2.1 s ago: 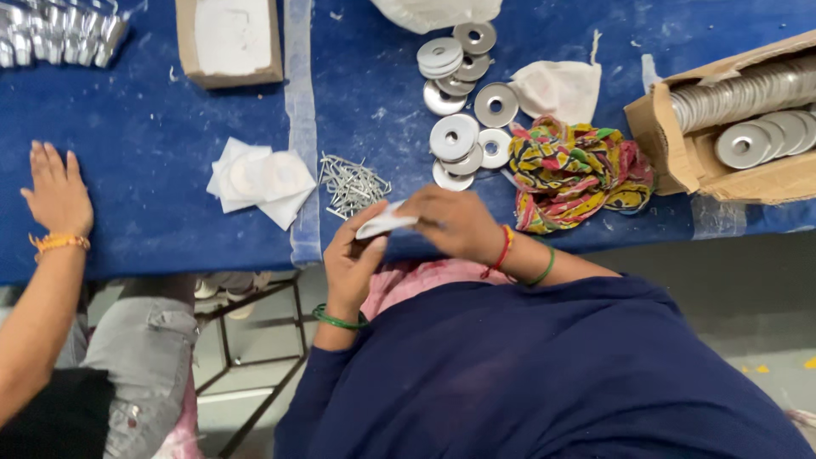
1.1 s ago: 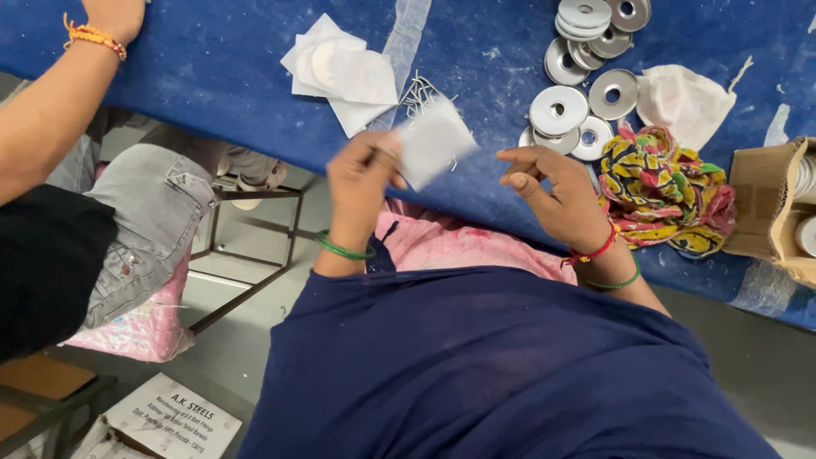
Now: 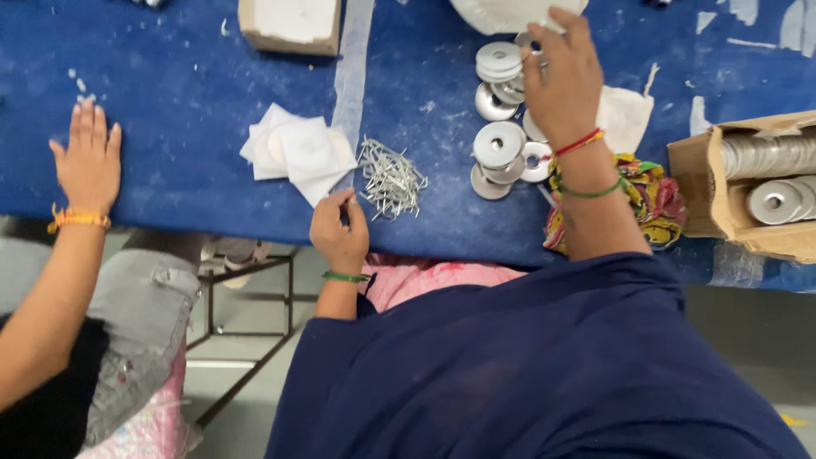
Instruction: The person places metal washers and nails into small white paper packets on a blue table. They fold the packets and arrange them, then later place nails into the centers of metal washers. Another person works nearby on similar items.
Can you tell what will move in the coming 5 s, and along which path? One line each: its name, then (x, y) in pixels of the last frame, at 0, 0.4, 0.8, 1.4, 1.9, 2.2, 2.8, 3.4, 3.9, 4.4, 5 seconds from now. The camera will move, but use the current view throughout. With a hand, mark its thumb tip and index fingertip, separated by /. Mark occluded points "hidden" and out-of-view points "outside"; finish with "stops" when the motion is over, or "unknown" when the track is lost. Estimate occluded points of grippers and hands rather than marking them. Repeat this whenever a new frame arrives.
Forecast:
colorful patterned cloth: (631, 204) (631, 204) (631, 204) (631, 204) (631, 204) (631, 204) (631, 204) (642, 191) (635, 199) (639, 193) (648, 191)
left hand: (351, 197)/(350, 191) (344, 188)/(343, 182) (343, 182)/(341, 176) (345, 194)/(343, 189) (341, 186)/(341, 181) (342, 190)/(342, 185) (341, 190)/(340, 185) (339, 181)/(337, 175) (345, 179)/(343, 173) (355, 197)/(355, 192) (361, 193)/(361, 187)
right hand: (525, 57)/(532, 30) (487, 159)/(512, 109) (498, 164)/(521, 121) (499, 174)/(523, 121) (505, 171)/(520, 122) (516, 165)/(543, 117) (554, 181)/(565, 150) (568, 166)/(583, 140) (573, 164)/(583, 145) (622, 160)/(622, 152) (465, 173)/(495, 109)

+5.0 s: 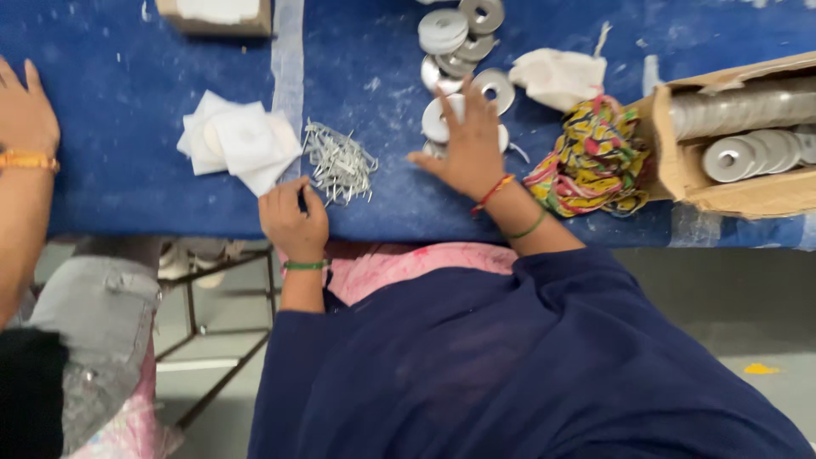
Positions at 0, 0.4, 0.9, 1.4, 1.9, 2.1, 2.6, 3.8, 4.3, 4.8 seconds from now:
steel washer: (442, 117) (438, 164) (445, 166) (408, 194) (454, 162) (450, 146) (422, 150) stops
steel washer: hidden hidden hidden hidden hidden hidden hidden (464, 213) (447, 203) (447, 207)
steel washer: hidden hidden hidden hidden (420, 196) (423, 205) (420, 209) (497, 189) (495, 199) (519, 173)
left hand: (306, 186)/(305, 180) (330, 193)/(330, 181) (375, 190)/(382, 178) (358, 179)/(402, 169) (382, 181)/(408, 165) (391, 182)/(415, 166) (407, 185)/(421, 160) (457, 235)/(443, 232) (450, 218)/(438, 193) (456, 231)/(438, 188)
right hand: (414, 159)/(439, 89) (415, 188)/(416, 147) (423, 187)/(422, 158) (393, 215)/(387, 184) (463, 145)/(450, 155) (449, 126)/(447, 124) (421, 222)/(413, 169) (498, 201)/(504, 154) (497, 222)/(495, 182) (514, 177)/(514, 142)

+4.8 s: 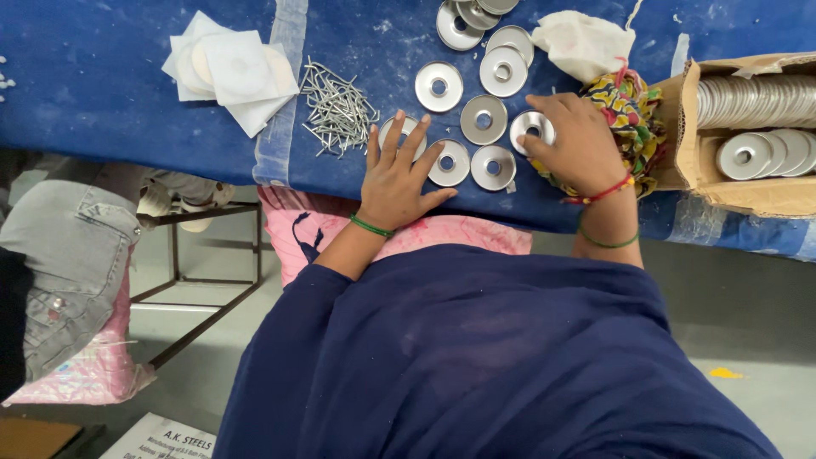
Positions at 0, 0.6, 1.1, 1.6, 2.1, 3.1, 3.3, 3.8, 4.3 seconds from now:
steel washer: (502, 73) (479, 75) (408, 78) (382, 49) stops
steel washer: (437, 87) (437, 87) (437, 87) (422, 99) (437, 109) stops
steel washer: (510, 43) (510, 43) (510, 43) (510, 43) (513, 69) (489, 68) (496, 73) (441, 44) (441, 44)
steel washer: hidden hidden hidden hidden hidden (484, 77) (492, 109) (485, 119) (488, 69)
left hand: (454, 193)/(441, 144) (407, 149)/(391, 125) (406, 146)/(389, 116) (410, 147)/(387, 110) (410, 148)/(391, 106) (407, 141)/(382, 111) stops
right hand: (523, 142)/(529, 102) (475, 95)/(492, 71) (416, 98)/(404, 76) (436, 81)/(424, 60) (525, 82)/(514, 81) (508, 82)/(510, 80) (512, 85)/(516, 83) (477, 91)/(484, 77) (517, 52)/(517, 50)

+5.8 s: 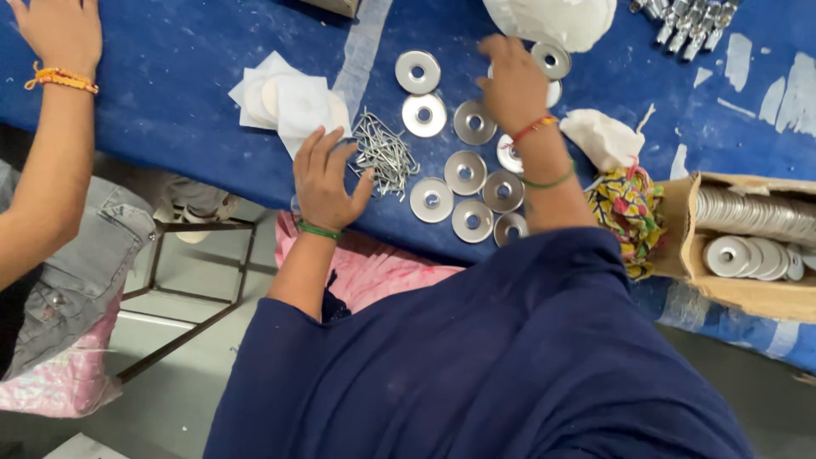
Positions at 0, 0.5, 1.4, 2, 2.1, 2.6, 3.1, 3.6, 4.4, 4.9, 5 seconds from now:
steel washer: hidden (505, 62) (482, 60) (442, 81) (442, 81) (443, 74) (465, 71) stops
steel washer: hidden hidden hidden (459, 71) (459, 71) (446, 20) stops
steel washer: hidden hidden hidden hidden hidden hidden hidden (538, 92) (543, 94) (512, 96) (512, 96)
steel washer: hidden hidden hidden hidden hidden hidden hidden hidden (563, 97) (544, 94) (545, 94)
right hand: (478, 86)/(481, 55) (507, 79)/(507, 45) (470, 84)/(481, 24) (484, 69)/(482, 16) (476, 85)/(463, 28) (455, 73)/(454, 8) (524, 76)/(498, 60) (538, 111)/(539, 110) (578, 107)/(578, 109) (539, 107)/(541, 101) (539, 118)/(546, 116)

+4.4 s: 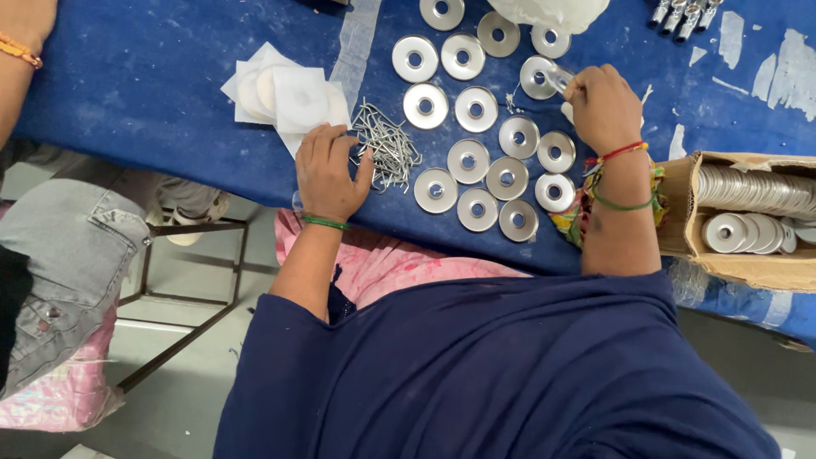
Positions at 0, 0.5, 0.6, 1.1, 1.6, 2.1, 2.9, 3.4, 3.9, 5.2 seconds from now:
small white cloth glove: (621, 124) (621, 124) (621, 124) (621, 124) (617, 118) (618, 103) (625, 102) stops
steel washer: (538, 78) (504, 77) stops
steel washer: (558, 80) (539, 78) (540, 78) (545, 92) (550, 81) stops
left hand: (368, 151)/(354, 140) (368, 152)/(355, 140) (368, 151)/(355, 140) (368, 150)/(356, 138) (367, 147)/(353, 137) (363, 149)/(352, 140) (359, 155)/(353, 148) (357, 152)/(353, 148) (349, 147)/(344, 139) (339, 149)/(334, 144)
right hand: (573, 90)/(573, 93) (535, 91)/(536, 85) (534, 102)/(541, 100) (541, 66)/(548, 51) (531, 111)/(537, 90) (596, 125)/(606, 117) (582, 144)/(584, 133) (551, 143)/(564, 118) (416, 158)/(421, 146) (411, 90)/(407, 82)

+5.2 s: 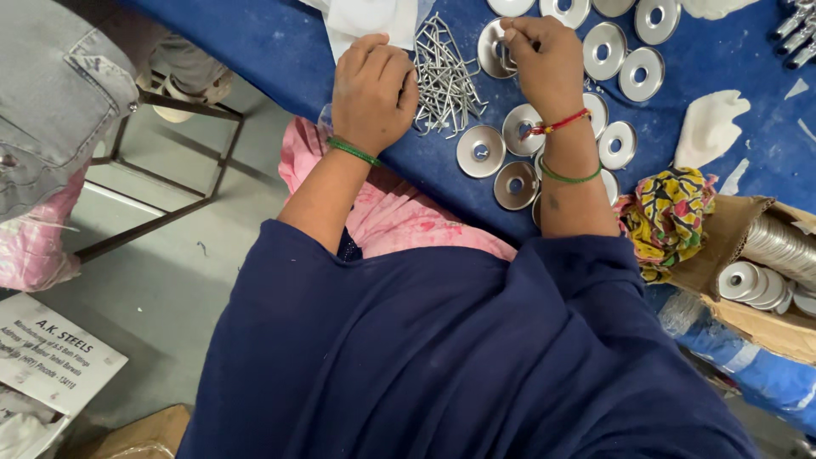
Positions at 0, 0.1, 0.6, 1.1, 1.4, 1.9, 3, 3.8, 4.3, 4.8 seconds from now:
bent metal nail: hidden hidden hidden (475, 92) (510, 68) (476, 150) stops
bent metal nail: hidden hidden hidden hidden hidden (497, 152) (515, 189) stops
bent metal nail: hidden hidden hidden hidden hidden hidden hidden (475, 81) (533, 122) (554, 164)
right hand: (512, 31)/(510, 20) (517, 29)/(514, 19) (526, 113)/(527, 97) (472, 101)/(482, 94) (505, 85)/(510, 84) (495, 154)/(496, 150) (528, 141)/(532, 128) (484, 92)/(493, 90) (544, 135)/(550, 135) (575, 224)/(582, 222)

